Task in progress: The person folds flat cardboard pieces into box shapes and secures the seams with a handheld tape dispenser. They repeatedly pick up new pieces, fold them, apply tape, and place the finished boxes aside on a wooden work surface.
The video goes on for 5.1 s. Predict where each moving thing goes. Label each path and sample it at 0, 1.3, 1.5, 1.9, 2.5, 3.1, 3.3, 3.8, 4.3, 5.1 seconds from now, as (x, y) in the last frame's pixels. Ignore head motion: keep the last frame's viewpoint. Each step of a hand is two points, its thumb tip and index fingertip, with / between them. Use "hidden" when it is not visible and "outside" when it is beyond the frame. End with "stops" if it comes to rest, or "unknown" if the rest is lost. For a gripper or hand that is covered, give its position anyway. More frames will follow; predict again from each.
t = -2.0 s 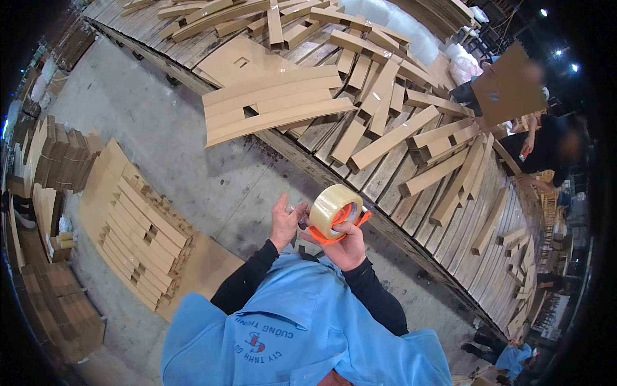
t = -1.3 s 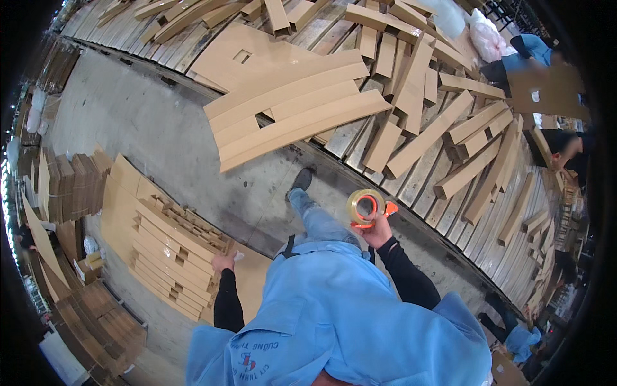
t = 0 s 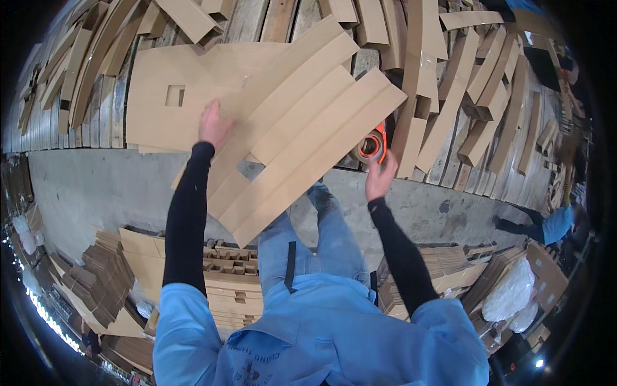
orange tape dispenser with clear tape roll: (371, 146) (375, 143) (375, 143) (375, 143) (365, 159) (276, 110) (286, 114) (317, 133) (285, 102) (312, 123)
creased cardboard piece for a long box: (287, 135) (314, 129) (306, 131) (299, 113) (280, 116) (279, 122) (279, 124) (282, 121) (279, 110) (281, 111)
left hand: (234, 120)/(220, 100) (312, 166)/(296, 147) (306, 160)/(293, 143) (293, 134)/(286, 125) (292, 128)/(283, 125) (294, 126)/(287, 116) (296, 131)/(287, 115) (293, 125)/(294, 107) (284, 120)/(271, 98) (290, 129)/(280, 110)
right hand: (370, 159)/(387, 153) (315, 149)/(313, 137) (307, 145)/(306, 136) (353, 140)/(373, 125) (374, 161)/(381, 156) (295, 114)/(292, 101) (305, 121)/(301, 106) (328, 146)/(324, 128) (295, 117)/(290, 103) (320, 143)/(313, 127)

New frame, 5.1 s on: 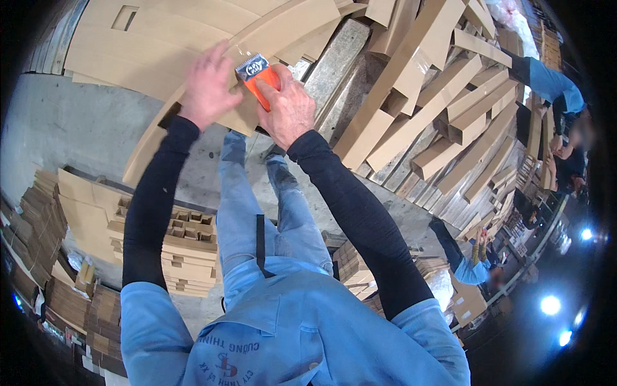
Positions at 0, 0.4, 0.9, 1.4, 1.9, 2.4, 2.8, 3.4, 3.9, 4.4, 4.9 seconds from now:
orange tape dispenser with clear tape roll: (258, 81) (255, 85) (242, 73) (275, 88) (323, 153) (344, 90) stops
creased cardboard piece for a long box: (227, 60) (213, 59) (205, 49) (203, 40) (189, 22) (251, 33) (269, 41) (240, 67) (272, 62) (245, 71) (289, 103)
left hand: (233, 83)/(227, 58) (222, 71)/(212, 43) (210, 56)/(200, 27) (220, 52)/(212, 26) (171, 51)/(169, 21) (258, 17)/(255, 11) (264, 24)/(270, 21) (224, 51)/(239, 46) (279, 65)/(251, 46) (221, 101)/(228, 81) (259, 111)/(275, 88)
right hand: (263, 107)/(260, 86) (260, 115)/(256, 90) (248, 96)/(247, 81) (274, 101)/(279, 88) (335, 155)/(338, 141) (291, 75)/(325, 56) (247, 59)/(315, 20) (247, 113)/(298, 63) (299, 87)/(305, 80) (255, 163)/(271, 126) (260, 184)/(273, 136)

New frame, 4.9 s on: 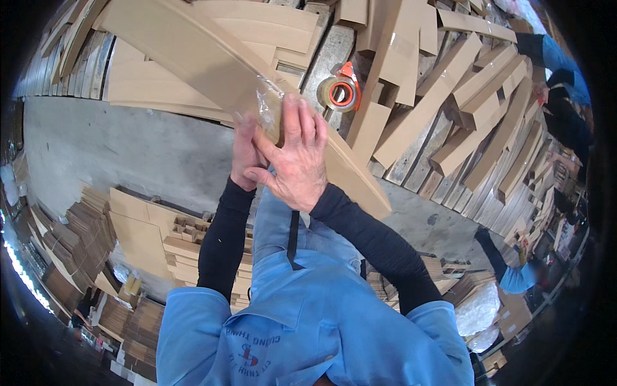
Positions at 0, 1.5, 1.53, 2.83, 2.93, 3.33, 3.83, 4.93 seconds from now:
orange tape dispenser with clear tape roll: (339, 92) (339, 92) (339, 92) (328, 94) (324, 95) (315, 88) (263, 115) (415, 309)
creased cardboard piece for a long box: (265, 104) (238, 100) (238, 101) outside stops
stack of flat die-cut cardboard sheets: (207, 66) (207, 66) (207, 66) (212, 51) (212, 48) (205, 48) (193, 57) (452, 272)
left hand: (241, 113)/(260, 97) (228, 103)/(229, 84) (224, 103)/(227, 85) (177, 84)/(176, 93) (177, 87)/(171, 103) (183, 89)/(177, 109) (160, 99)/(167, 98) (406, 264)/(404, 257)
right hand: (248, 171)/(252, 130) (239, 142)/(269, 72) (238, 144)/(268, 73) (328, 100)/(347, 89) (322, 104)/(336, 101) (315, 85)/(310, 84) (264, 114)/(265, 114) (418, 304)/(421, 301)

